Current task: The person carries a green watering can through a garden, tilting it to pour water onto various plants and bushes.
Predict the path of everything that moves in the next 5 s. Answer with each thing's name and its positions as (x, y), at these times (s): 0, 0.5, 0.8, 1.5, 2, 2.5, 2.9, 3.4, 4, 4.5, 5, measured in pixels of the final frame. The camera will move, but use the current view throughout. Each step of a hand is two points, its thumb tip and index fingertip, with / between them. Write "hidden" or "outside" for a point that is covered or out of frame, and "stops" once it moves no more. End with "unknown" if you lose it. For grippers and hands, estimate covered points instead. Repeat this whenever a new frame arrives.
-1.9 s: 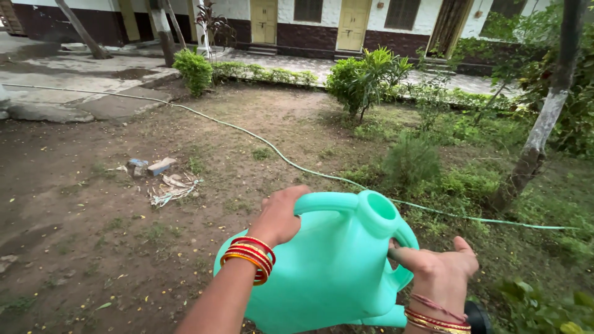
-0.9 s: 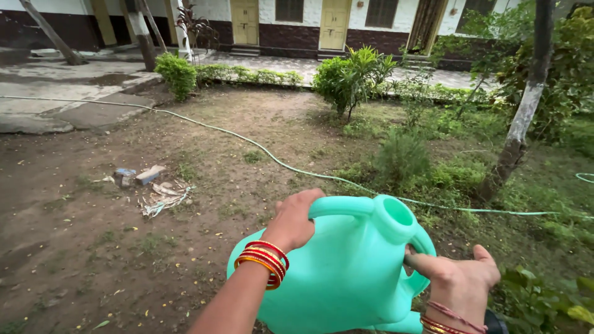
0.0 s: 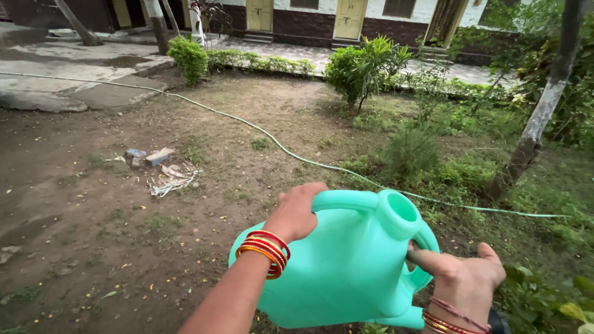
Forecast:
green watering can: (334, 262) (337, 260) (334, 259) (331, 262) (331, 258) (333, 260) (331, 259) (332, 255) (348, 260) (341, 259) (337, 257)
left hand: (323, 211)/(326, 199) (322, 210)/(329, 197) (317, 210)/(327, 198) (308, 214)/(325, 197) (307, 210)/(324, 192) (310, 213)/(324, 198) (305, 212)/(321, 195) (306, 208)/(322, 188) (324, 213)/(339, 196) (316, 214)/(335, 196) (311, 210)/(328, 190)
right hand: (438, 264)/(428, 255) (435, 254)/(425, 246) (425, 280)/(415, 271) (418, 257)/(411, 252) (423, 263)/(408, 252) (418, 260)/(408, 251) (420, 260)/(406, 253) (428, 255)/(412, 244) (439, 265)/(428, 254) (430, 268)/(422, 253) (423, 254)/(417, 256)

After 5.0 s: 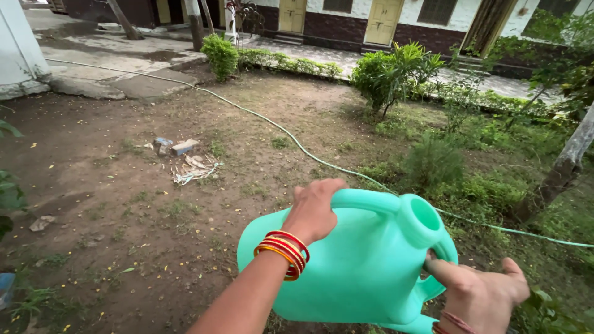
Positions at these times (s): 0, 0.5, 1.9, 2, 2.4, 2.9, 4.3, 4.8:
green watering can: (347, 259) (347, 257) (352, 263) (354, 266) (351, 264) (358, 268) (367, 265) (371, 265)
left hand: (325, 210)/(344, 191) (324, 207)/(343, 189) (337, 209)/(356, 198) (339, 212)/(359, 198) (340, 212)/(359, 199) (346, 215)/(366, 200) (366, 212)/(389, 195) (373, 204)/(402, 192)
right hand: (435, 266)/(429, 267) (444, 266)/(431, 260) (535, 285)/(474, 278) (533, 288)/(476, 283) (529, 281)/(466, 285) (561, 291)/(470, 272) outside/(497, 270) outside/(503, 268)

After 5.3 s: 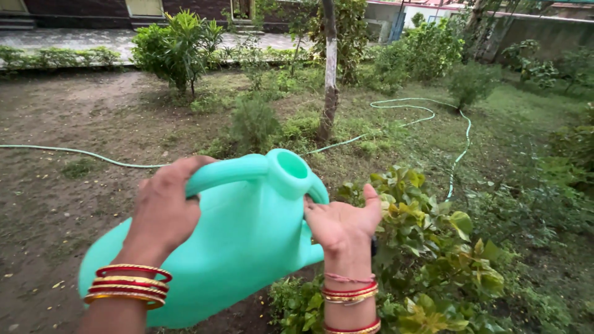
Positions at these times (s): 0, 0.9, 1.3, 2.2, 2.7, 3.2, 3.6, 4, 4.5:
green watering can: (215, 240) (210, 244) (225, 234) (229, 220) (230, 215) (236, 214) (241, 207) (233, 206) (232, 205)
left hand: (190, 193)/(214, 164) (183, 198)/(203, 168) (207, 189)/(226, 163) (211, 186)/(235, 157) (217, 184)/(236, 157) (241, 190)/(247, 167) (255, 192)/(257, 167) (249, 191)/(251, 166) (253, 192)/(253, 172)
right hand: (370, 183)/(312, 189) (363, 178)/(302, 189) (380, 190)/(329, 203) (401, 196)/(332, 188) (401, 198)/(333, 191) (399, 202)/(344, 209) (409, 210)/(355, 208) (402, 208)/(341, 204) (400, 207)/(345, 210)

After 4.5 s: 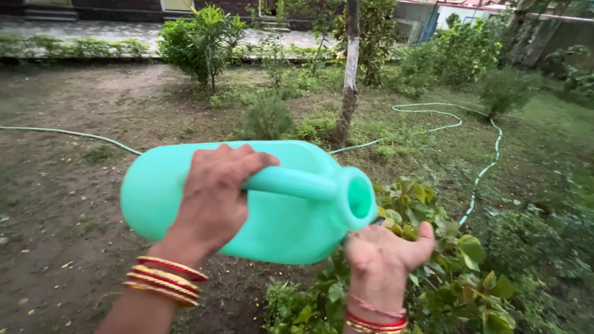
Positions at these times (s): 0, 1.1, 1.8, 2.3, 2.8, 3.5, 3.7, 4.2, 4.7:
green watering can: (252, 202) (264, 219) (265, 214) (269, 211) (267, 210) (279, 212) (273, 217) (266, 207) (258, 208)
left hand: (275, 191)/(276, 170) (255, 193)/(263, 178) (243, 179)/(268, 160) (244, 179)/(272, 154) (240, 175)/(267, 148) (254, 186)/(279, 164) (248, 180)/(272, 157) (248, 172)/(273, 154) (239, 169)/(264, 144)
right hand: (428, 217)/(367, 215) (431, 245)/(373, 237) (439, 215)/(366, 206) (448, 215)/(371, 201) (451, 208)/(376, 195) (458, 214)/(382, 198) (450, 210)/(371, 199) (441, 207)/(369, 194) (431, 198)/(367, 197)

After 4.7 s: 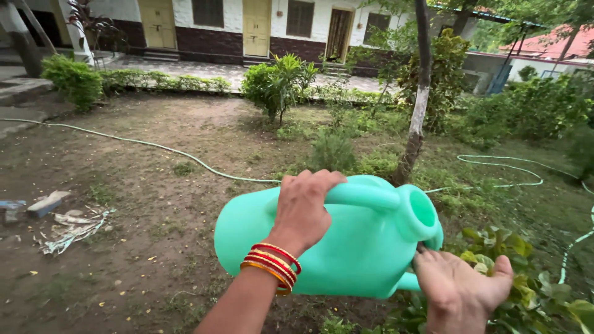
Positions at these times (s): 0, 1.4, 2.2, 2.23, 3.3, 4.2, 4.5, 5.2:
green watering can: (327, 238) (317, 232) (309, 226) stops
left hand: (320, 201)/(344, 182) (305, 197)/(328, 178) (298, 189)/(325, 170) (297, 187)/(323, 170) (290, 191)/(311, 170) (285, 190)/(306, 170) (288, 192)/(309, 172) (284, 185)/(301, 166)
right hand: (507, 255)/(431, 244) (485, 236)/(409, 231) (469, 229)/(402, 227) (468, 227)/(400, 224) (465, 219)/(394, 212) (468, 210)/(397, 200) (465, 210)/(392, 210) (465, 211)/(392, 200)

